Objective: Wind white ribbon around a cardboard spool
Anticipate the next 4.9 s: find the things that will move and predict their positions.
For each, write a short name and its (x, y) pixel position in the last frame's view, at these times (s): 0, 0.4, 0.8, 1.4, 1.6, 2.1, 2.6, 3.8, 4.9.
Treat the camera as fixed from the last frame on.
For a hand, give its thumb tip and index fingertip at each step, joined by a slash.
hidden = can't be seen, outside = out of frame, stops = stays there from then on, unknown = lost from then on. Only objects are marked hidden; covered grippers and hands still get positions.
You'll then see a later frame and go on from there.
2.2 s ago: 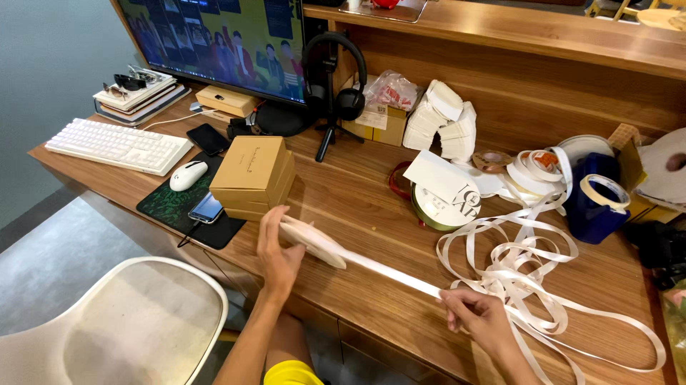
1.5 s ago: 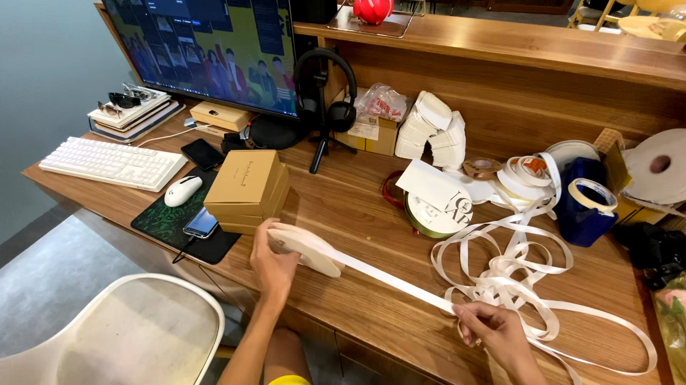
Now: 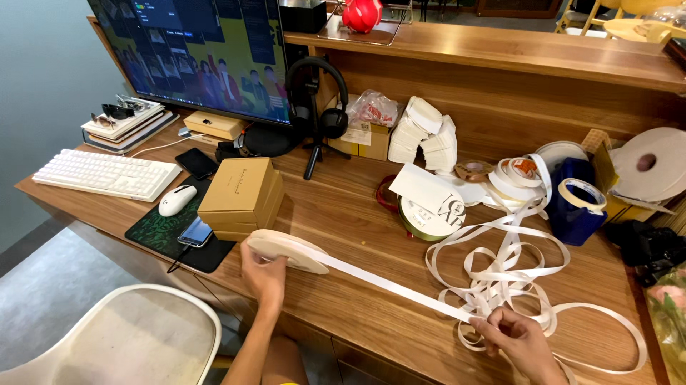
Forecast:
cardboard ribbon spool: (289, 251) (299, 257) (344, 271) (340, 276) (348, 280) (334, 274) (309, 266) (325, 264) (327, 254)
long loose white ribbon: (496, 282) (496, 288) (499, 293) (499, 300) stops
left hand: (284, 257)/(261, 237) (302, 247)/(278, 245) (348, 256)/(324, 248) (345, 255)/(304, 232) (327, 266)/(332, 244) (331, 268)/(301, 234) (312, 256)/(287, 246) (322, 248)/(307, 226) (326, 262)/(304, 240)
right hand: (473, 320)/(491, 338) (506, 327)/(504, 319) (386, 289)/(381, 282) (372, 297)/(371, 281) (367, 296)/(367, 282) (360, 299)/(362, 282) (368, 308)/(364, 309) (381, 300)/(377, 301) (402, 310)/(402, 317)

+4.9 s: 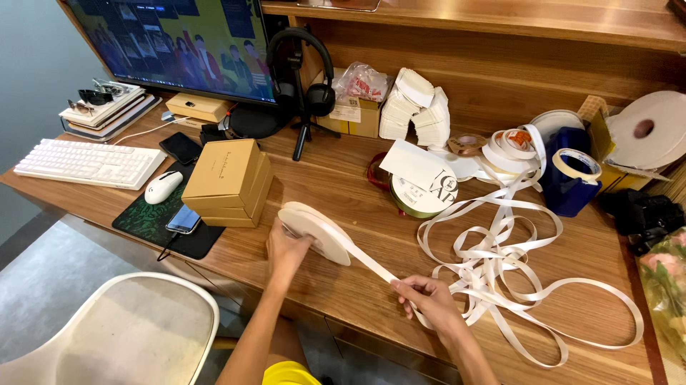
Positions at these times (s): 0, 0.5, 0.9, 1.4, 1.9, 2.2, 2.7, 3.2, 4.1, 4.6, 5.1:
cardboard ribbon spool: (316, 233) (313, 231) (314, 234) (318, 229) (318, 228) (309, 226) (312, 231) (304, 232) (312, 232) (298, 228) (303, 230)
long loose white ribbon: (489, 272) (488, 273) (488, 270) (486, 269) (488, 268) (489, 266) (490, 265) (486, 263) (481, 270) (489, 281) (506, 280)
left hand: (316, 241)/(293, 220) (308, 236)/(288, 210) (304, 228)/(292, 201) (302, 229)/(294, 191) (309, 235)/(288, 192) (305, 232)/(284, 207) (298, 229)/(288, 199) (294, 233)/(279, 213) (292, 233)/(288, 197) (285, 231)/(270, 199) (290, 230)/(276, 199)
right hand: (392, 285)/(392, 292) (396, 285)/(394, 293) (403, 277)/(408, 291) (408, 278)/(412, 288) (410, 278)/(417, 293) (419, 278)/(430, 295) (433, 277)/(437, 290) (434, 277)/(430, 278) (469, 309)/(485, 324) (577, 316)/(584, 318) (679, 270)/(671, 255)

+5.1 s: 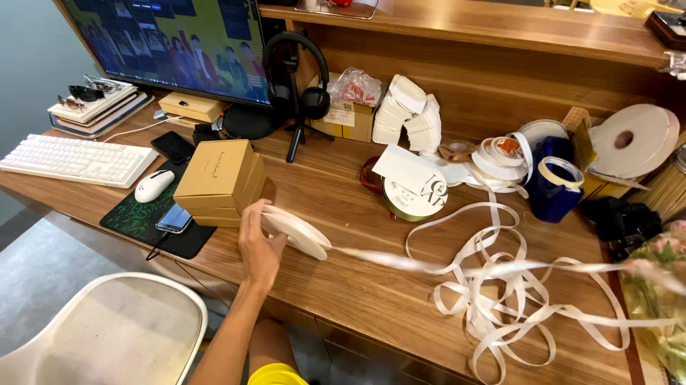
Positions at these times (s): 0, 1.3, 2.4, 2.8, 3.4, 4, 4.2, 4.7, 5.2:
cardboard ribbon spool: (296, 232) (292, 247) (300, 246) (290, 236) (295, 230) (304, 232) (295, 226) (302, 228) (280, 232)
long loose white ribbon: (493, 283) (481, 290) stops
left hand: (283, 232)/(269, 201) (294, 230)/(266, 227) (299, 227)/(253, 207) (286, 234)/(261, 216) (283, 238)/(265, 201) (290, 229)/(287, 195) (289, 234)/(270, 201) (286, 226)/(277, 193) (276, 230)/(253, 207)
right hand: (655, 275)/(648, 260) (335, 271)/(333, 273) (342, 273)/(343, 276) (343, 270)/(343, 276) (354, 272)/(352, 276) (358, 272)/(358, 278) (357, 272)/(357, 278) (367, 268)/(365, 274) (369, 268)/(372, 272)

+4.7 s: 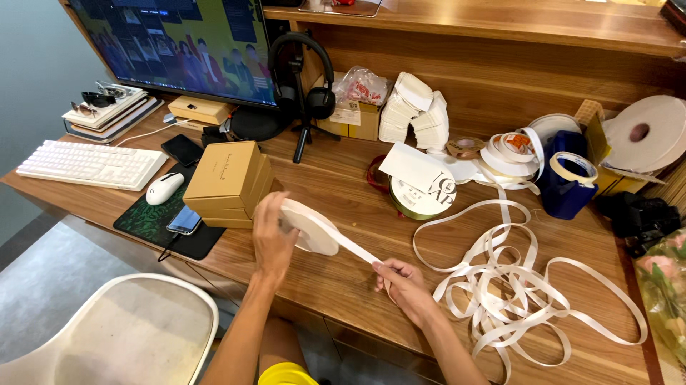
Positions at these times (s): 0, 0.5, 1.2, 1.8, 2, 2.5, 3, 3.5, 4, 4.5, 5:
cardboard ribbon spool: (310, 227) (288, 231) (286, 232) (277, 229) (276, 229) (274, 229) (273, 230) (270, 231) (267, 231) (265, 233) (275, 243)
long loose white ribbon: (501, 289) (497, 288) (497, 289) (497, 286) (504, 287) (518, 274) (531, 275) (548, 285) (554, 298) (560, 308) (554, 301)
left hand: (294, 225)/(284, 192) (284, 229)/(262, 206) (265, 226)/(262, 196) (272, 227)/(252, 211) (277, 228)/(260, 213) (275, 225)/(256, 213) (280, 222)/(257, 213) (282, 220)/(257, 213) (277, 222)/(257, 221) (275, 223)/(255, 220) (287, 230)/(262, 223)
right hand: (375, 267)/(374, 272) (377, 266)/(380, 270) (392, 274)/(396, 282) (414, 291)/(423, 299) (430, 293)/(444, 303) (464, 303)/(489, 316) (510, 314)/(539, 332) (566, 328)/(598, 347) (650, 335)/(679, 355) outside/(682, 342) (339, 257)/(337, 247)

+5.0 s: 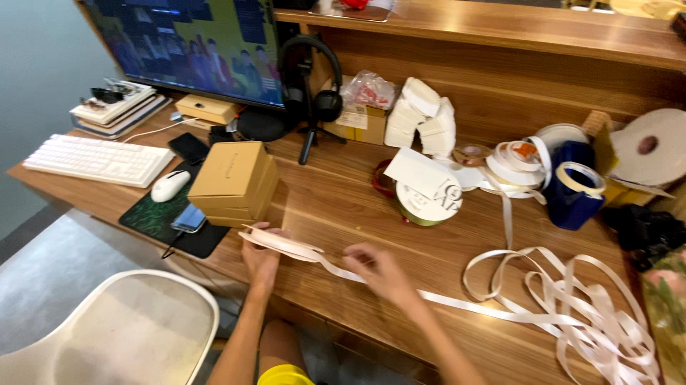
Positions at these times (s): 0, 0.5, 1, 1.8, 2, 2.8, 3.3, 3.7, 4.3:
cardboard ribbon spool: (281, 244) (287, 249) (289, 245) (297, 247) (300, 242) (306, 242) (319, 249) (307, 248) (313, 243)
long loose white ribbon: (563, 312) (547, 306) (543, 304) (542, 305) (544, 302) (549, 312) (547, 313) (544, 311) (544, 304)
left hand: (293, 232)/(268, 224) (293, 234)/(269, 229) (296, 231)/(269, 229) (296, 252)/(276, 233) (291, 246)/(256, 209) (299, 236)/(288, 205) (300, 232)/(311, 216) (311, 239)/(278, 212) (310, 251)/(293, 225)
right hand: (345, 261)/(344, 251) (325, 260)/(327, 246) (322, 261)/(321, 241) (327, 261)/(329, 248) (330, 259)/(332, 248) (329, 260)/(335, 249) (334, 267)/(339, 252) stops

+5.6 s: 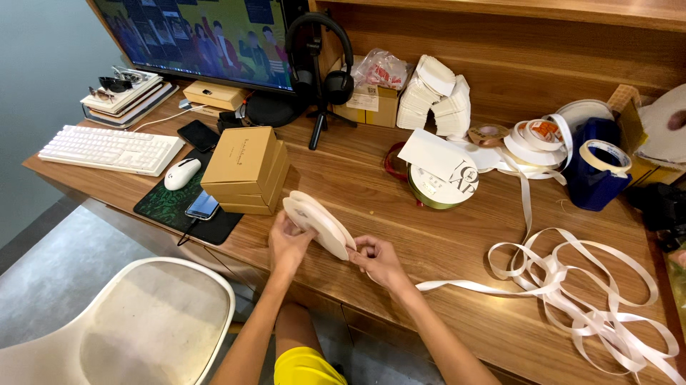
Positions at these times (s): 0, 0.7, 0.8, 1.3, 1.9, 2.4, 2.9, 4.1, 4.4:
cardboard ribbon spool: (319, 225) (325, 229) (326, 228) (328, 227) (326, 226) (324, 233) (327, 228) (328, 236) (332, 230)
long loose white ribbon: (555, 283) (558, 290) (553, 289) (548, 291) (542, 299) (526, 301) stops
left hand: (324, 226)/(301, 206) (321, 232)/(304, 215) (322, 232)/(310, 221) (322, 223)/(309, 190) (321, 230)/(295, 182) (320, 233)/(304, 216) (325, 231)/(303, 200) stops
right hand: (345, 254)/(350, 243) (348, 254)/(354, 238) (350, 255)/(356, 240) (348, 247)/(354, 236) (355, 250)/(360, 239) (353, 253)/(359, 240) (359, 254)/(364, 240) stops

